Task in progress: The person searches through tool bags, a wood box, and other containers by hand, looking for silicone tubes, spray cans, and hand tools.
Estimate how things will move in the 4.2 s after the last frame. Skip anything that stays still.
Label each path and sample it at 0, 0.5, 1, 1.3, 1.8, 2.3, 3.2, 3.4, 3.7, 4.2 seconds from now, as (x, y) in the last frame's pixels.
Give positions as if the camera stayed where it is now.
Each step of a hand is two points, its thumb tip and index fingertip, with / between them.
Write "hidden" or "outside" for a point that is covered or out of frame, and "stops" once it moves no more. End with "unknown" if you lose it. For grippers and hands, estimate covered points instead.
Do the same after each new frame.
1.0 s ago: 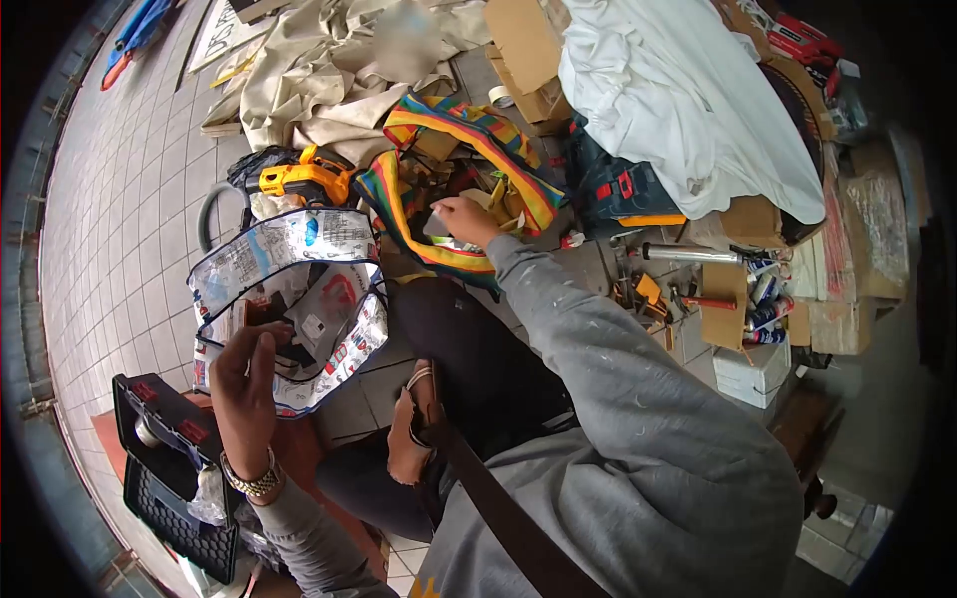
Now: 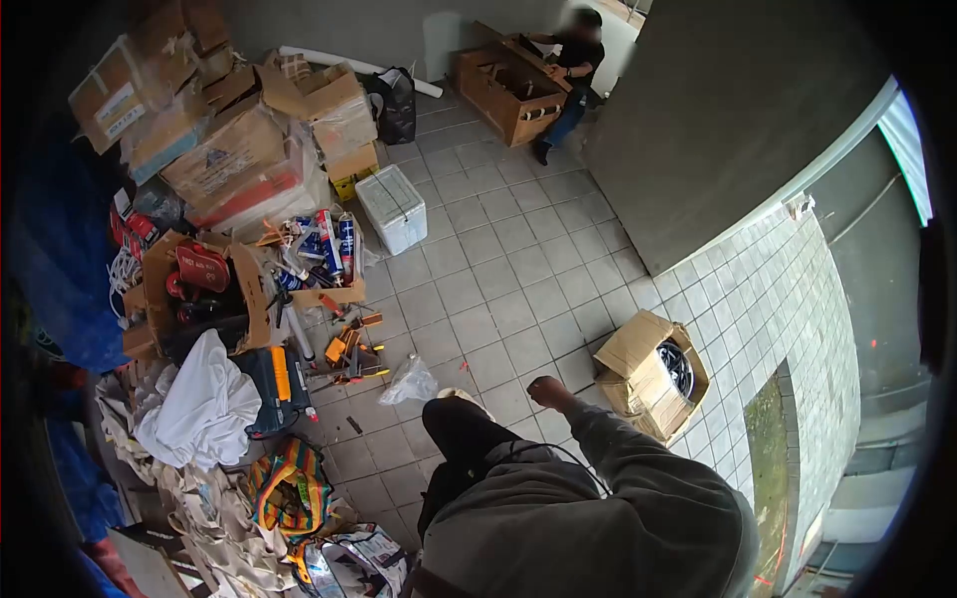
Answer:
left hand: (401, 540)/(401, 539) (436, 373)/(434, 380) (417, 228)/(410, 231) (411, 120)/(410, 124) (440, 69)/(438, 69) (484, 68)/(483, 68) stops
right hand: (530, 396)/(533, 393) (603, 338)/(603, 341) (573, 191)/(569, 197) (565, 179)/(562, 187) (516, 101)/(516, 106) (517, 95)/(517, 98) (513, 91)/(515, 94) (503, 87)/(508, 86) (502, 95)/(507, 96) (514, 90)/(517, 92)

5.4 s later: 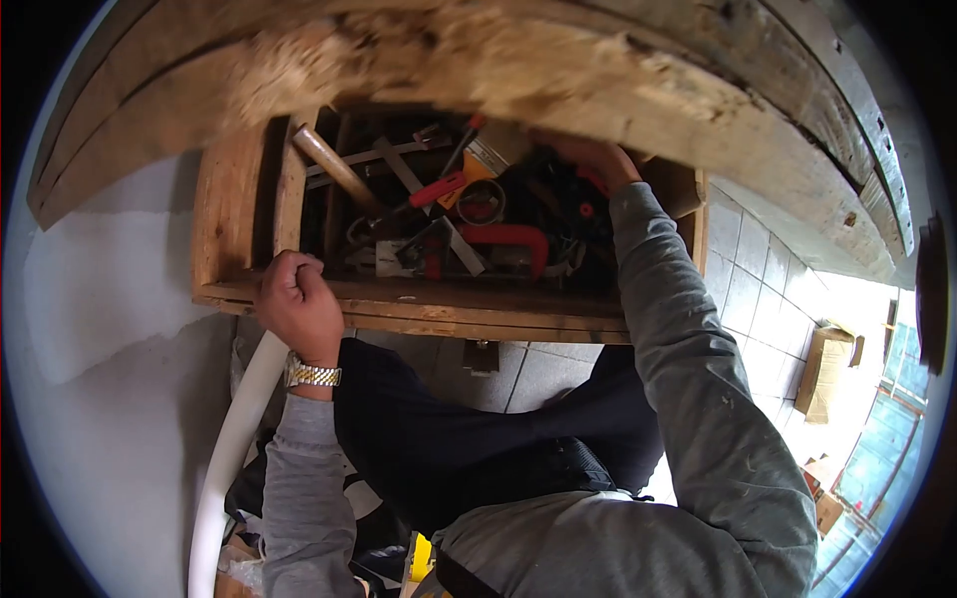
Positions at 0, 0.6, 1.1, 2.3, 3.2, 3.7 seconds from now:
metal bar clamp with red jaw: (473, 127) hidden hidden (439, 230) hidden hidden
left hand: (304, 268)/(315, 269) (303, 269)/(313, 271) (302, 270)/(312, 271) (300, 264)/(307, 270) (323, 564)/(341, 558) outside
right hand: (542, 129)/(537, 118) (468, 264)/(464, 254) (452, 265)/(442, 243) (452, 194)/(439, 167) (581, 290)/(585, 283) (804, 403)/(786, 396)

